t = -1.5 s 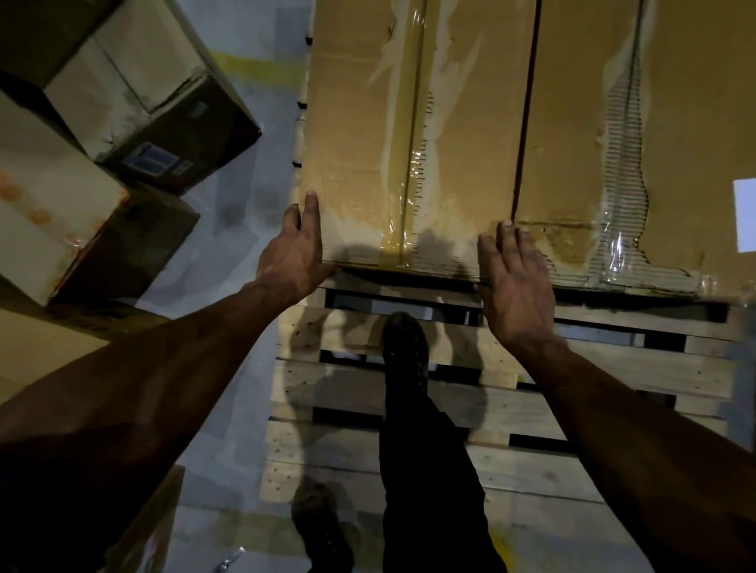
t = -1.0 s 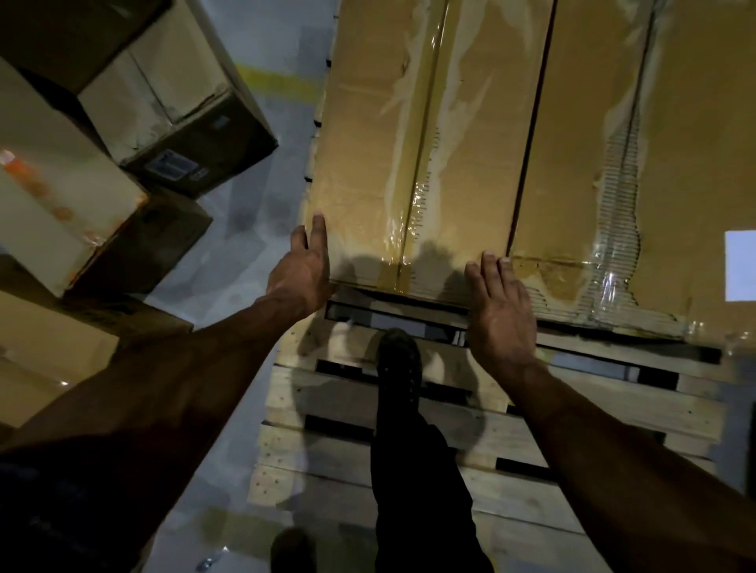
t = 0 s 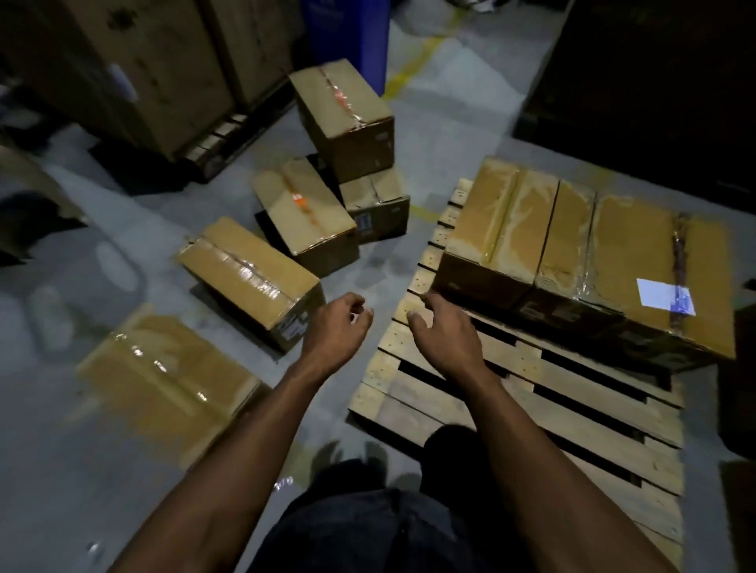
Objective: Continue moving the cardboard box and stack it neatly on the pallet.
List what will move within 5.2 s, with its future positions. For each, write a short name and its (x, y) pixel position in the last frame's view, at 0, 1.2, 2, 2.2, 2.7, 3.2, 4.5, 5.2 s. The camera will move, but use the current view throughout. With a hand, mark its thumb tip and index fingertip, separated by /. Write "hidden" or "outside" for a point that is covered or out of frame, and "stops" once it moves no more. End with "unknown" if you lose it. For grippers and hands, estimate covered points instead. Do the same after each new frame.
long cardboard box with yellowish-brown tape: (171, 384) (171, 384) (171, 384) (171, 384) (171, 384) (179, 384) (55, 372) (132, 458)
left hand: (371, 306)/(364, 296) outside outside (4, 233)/(27, 239) (97, 256)/(124, 257) (183, 351)/(197, 340) (27, 299)/(37, 285) (80, 363)/(113, 341)
right hand: (412, 307)/(422, 291) outside/(5, 501) (18, 299)/(66, 294) (47, 281)/(88, 285) (82, 302)/(96, 334) (146, 390)/(132, 426) outside (31, 560)/outside

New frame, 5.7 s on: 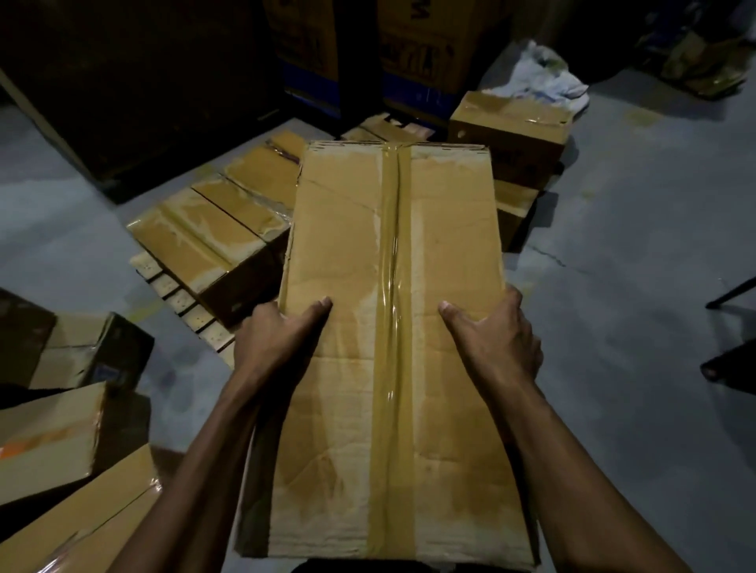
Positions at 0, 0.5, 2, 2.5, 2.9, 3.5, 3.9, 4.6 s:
long cardboard box with yellowish-brown tape: (392, 343) (457, 225) (411, 221) (391, 240) (390, 237) (388, 233) (391, 224) (388, 224)
left hand: (327, 298)/(310, 322) (426, 174)/(404, 209) (391, 207)/(390, 223) (375, 234)/(368, 247) (374, 232)/(368, 244) (388, 236)/(371, 242) (434, 261)/(401, 261) (430, 273)/(400, 262)
right hand: (445, 297)/(507, 283) (514, 156)/(546, 144) (417, 185)/(423, 177) (402, 210)/(407, 196) (402, 208)/(405, 196) (415, 217)/(412, 203) (448, 243)/(437, 222) (453, 243)/(439, 224)

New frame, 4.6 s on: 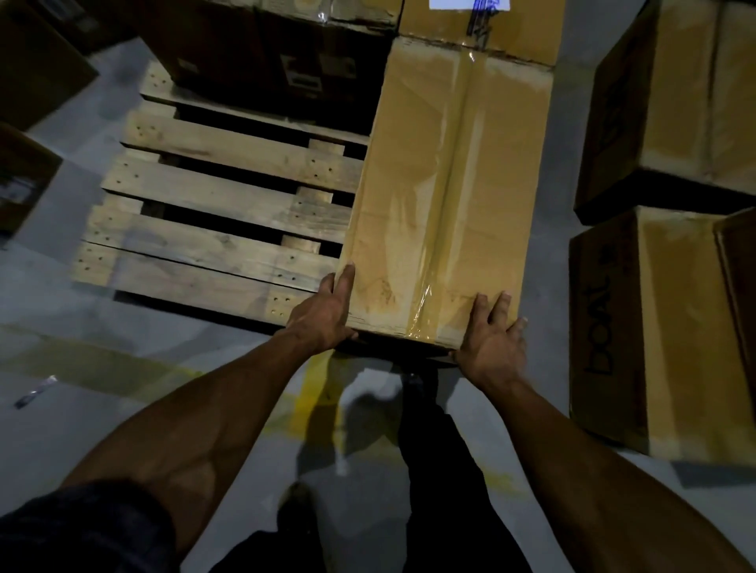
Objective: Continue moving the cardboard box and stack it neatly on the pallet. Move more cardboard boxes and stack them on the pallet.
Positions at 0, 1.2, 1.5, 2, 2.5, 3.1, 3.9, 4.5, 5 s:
long cardboard box with yellowish-brown tape: (446, 195) (411, 181) stops
cardboard box with torn seam and small red mark: (24, 177) (24, 177) (24, 177) (24, 177) (24, 177) (24, 177) (6, 207) (49, 220) (4, 196)
right hand: (451, 349)/(487, 296) outside outside outside outside outside outside outside outside

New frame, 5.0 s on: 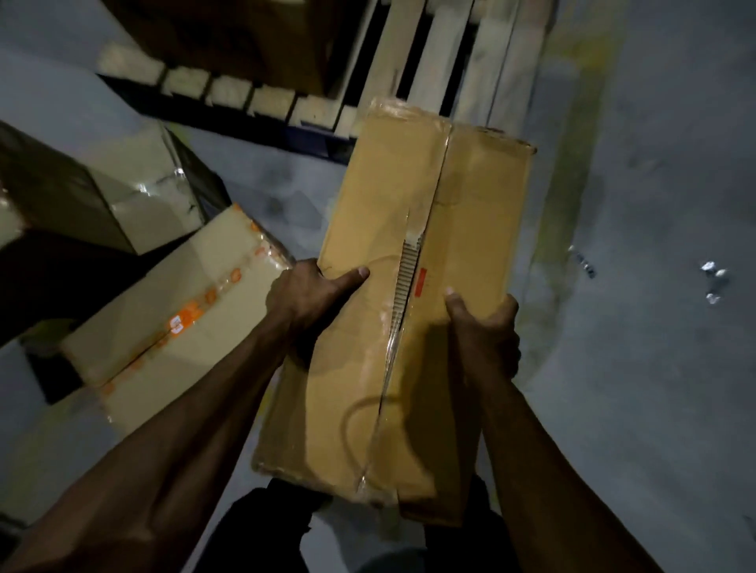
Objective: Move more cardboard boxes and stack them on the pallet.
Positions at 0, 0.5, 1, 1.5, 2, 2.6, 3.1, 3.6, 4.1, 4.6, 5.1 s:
cardboard box with torn seam and small red mark: (402, 301) (591, 115) outside outside outside outside outside outside outside outside outside
left hand: (366, 264)/(330, 276) outside outside outside outside outside outside outside outside outside outside
right hand: (455, 288)/(507, 295) outside outside outside outside outside outside outside outside outside outside

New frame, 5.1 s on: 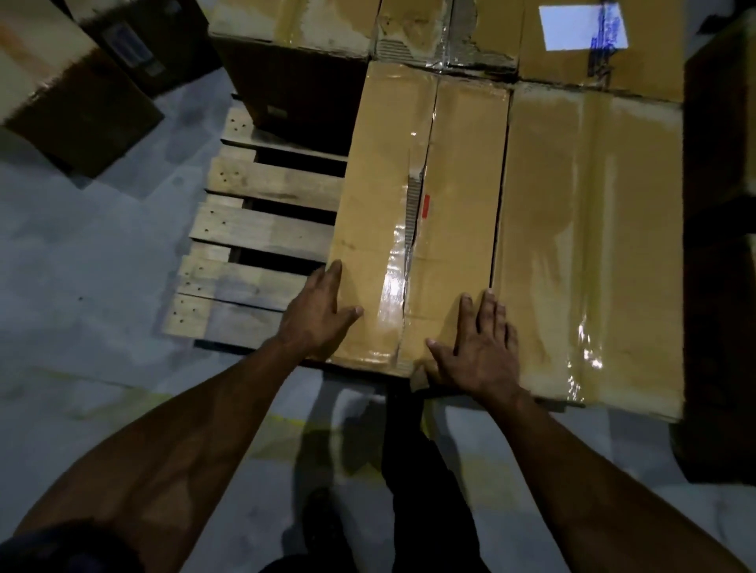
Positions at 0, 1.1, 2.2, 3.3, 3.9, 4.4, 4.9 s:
cardboard box with torn seam and small red mark: (413, 225) (418, 210) stops
left hand: (362, 307)/(333, 260) (341, 361)/(324, 298) (147, 453)/(148, 412) unknown
right hand: (431, 335)/(470, 291) (463, 397)/(507, 342) (298, 480)/(322, 428) outside outside outside outside

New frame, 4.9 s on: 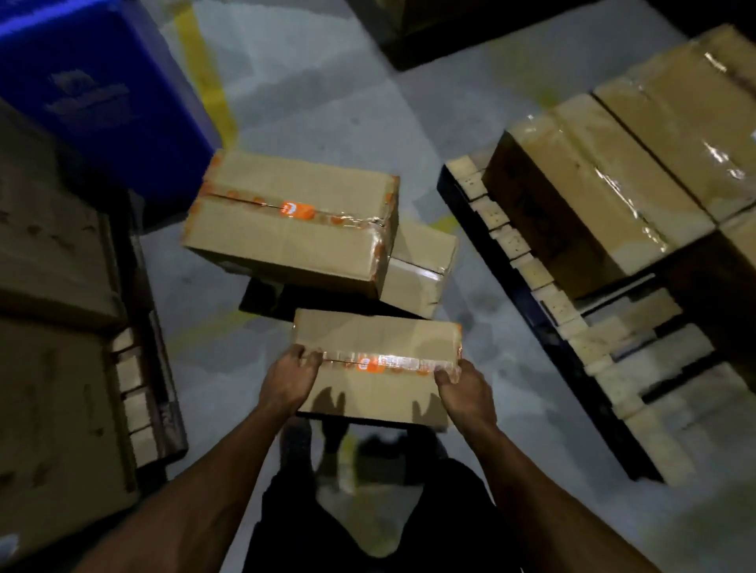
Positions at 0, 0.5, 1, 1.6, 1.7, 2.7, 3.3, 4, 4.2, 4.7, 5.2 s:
pale cardboard box with orange-printed tape: (376, 366) (370, 367) (366, 365) (374, 382) (377, 390) (601, 465) (703, 416) (656, 390) (658, 391) (660, 394) (633, 395)
left hand: (315, 349)/(310, 353) (327, 343)/(306, 353) (319, 351)/(290, 350) (305, 371)/(268, 361) (300, 382)/(259, 368) (624, 478)/(524, 391) outside/(719, 295) (708, 343)/(683, 297) (693, 347)/(676, 304) (699, 385)/(655, 359) (710, 402)/(669, 404)
right hand: (438, 364)/(451, 363) (420, 360)/(443, 369) (422, 362)/(460, 363) (453, 401)/(495, 405) (463, 428)/(510, 435) outside outside outside outside outside outside

